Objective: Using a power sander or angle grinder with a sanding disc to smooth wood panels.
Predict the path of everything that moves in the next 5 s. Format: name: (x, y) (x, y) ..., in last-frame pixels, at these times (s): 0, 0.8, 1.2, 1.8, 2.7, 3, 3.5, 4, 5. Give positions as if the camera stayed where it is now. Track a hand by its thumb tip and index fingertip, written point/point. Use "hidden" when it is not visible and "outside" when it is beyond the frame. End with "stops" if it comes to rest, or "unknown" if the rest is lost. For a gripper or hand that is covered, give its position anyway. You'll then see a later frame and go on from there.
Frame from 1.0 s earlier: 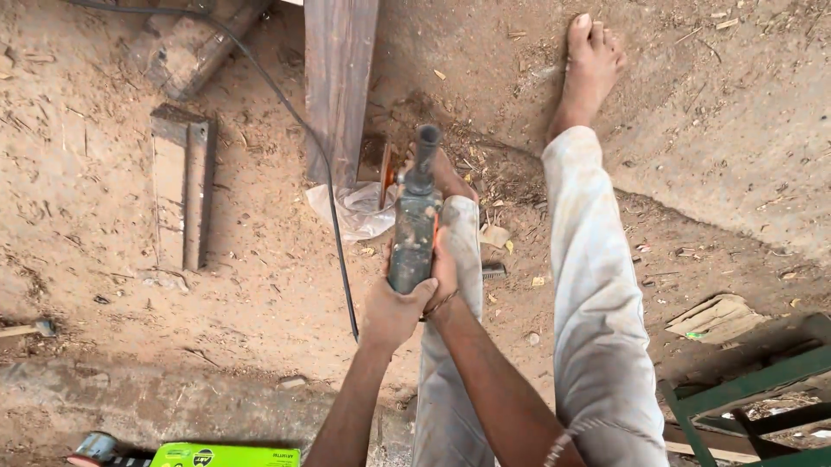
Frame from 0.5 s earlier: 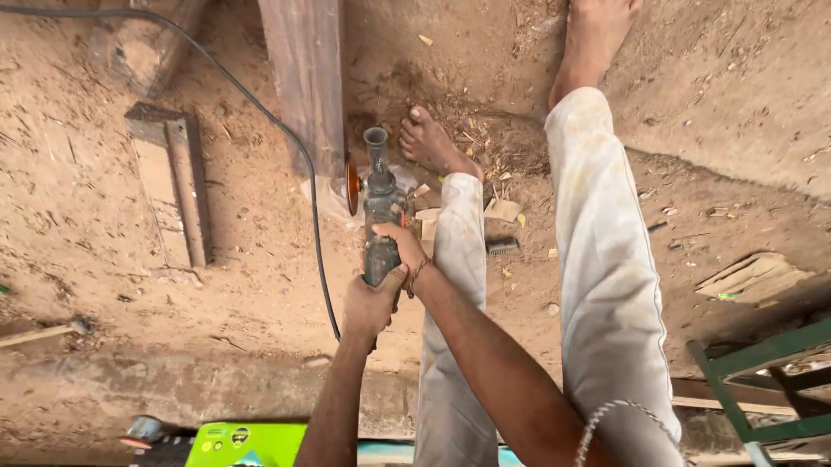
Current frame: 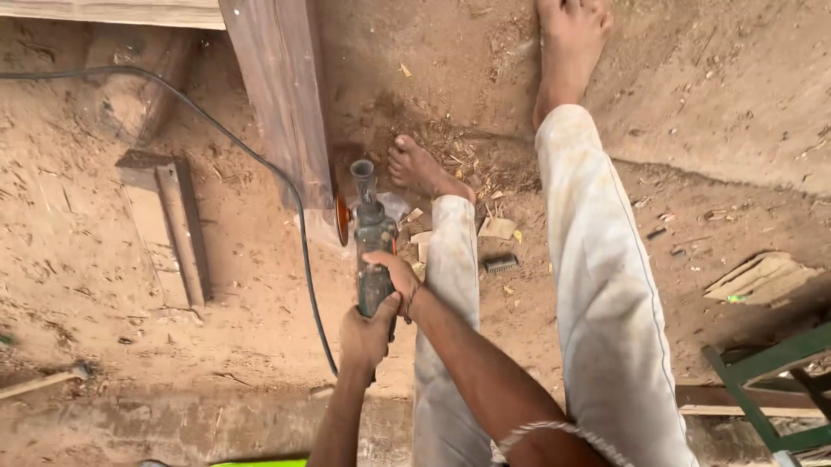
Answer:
angle grinder with orange sanding disc: (374, 241) (368, 217) (366, 198) (372, 207) (369, 153) (372, 136) (372, 119) (390, 190) (371, 128)
left hand: (396, 284)/(391, 310) (388, 277)/(378, 307) (389, 259)/(380, 293) (396, 264)/(390, 293) (399, 222)/(398, 250) (403, 206)/(394, 233) (407, 207)/(406, 222) (423, 249)/(418, 267) (405, 216)/(390, 236)
right hand: (366, 243)/(362, 251) (358, 231)/(353, 241) (357, 214)/(355, 224) (364, 220)/(359, 231) (358, 173)/(355, 184) (361, 151)/(357, 164) (363, 154)/(359, 165) (378, 204)/(374, 211) (358, 148)/(350, 162)

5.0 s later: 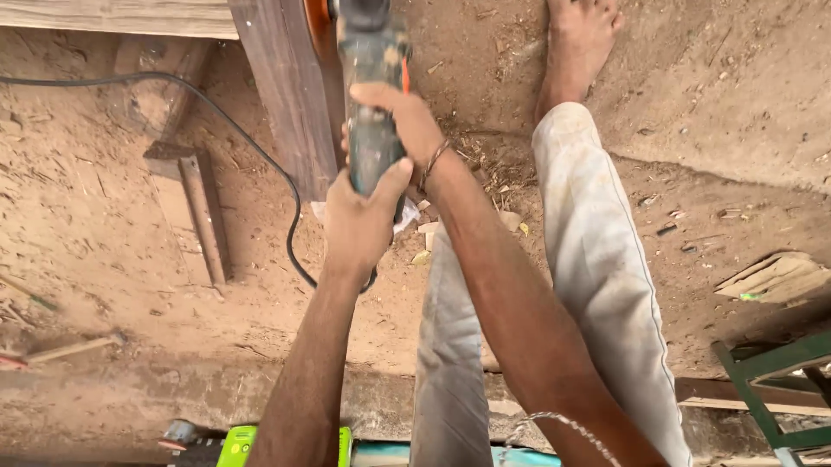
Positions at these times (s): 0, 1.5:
angle grinder with orange sanding disc: (373, 73) (392, 207)
left hand: (405, 170)/(391, 191) (411, 265)/(401, 291)
right hand: (358, 94)/(352, 112) (378, 213)/(373, 223)

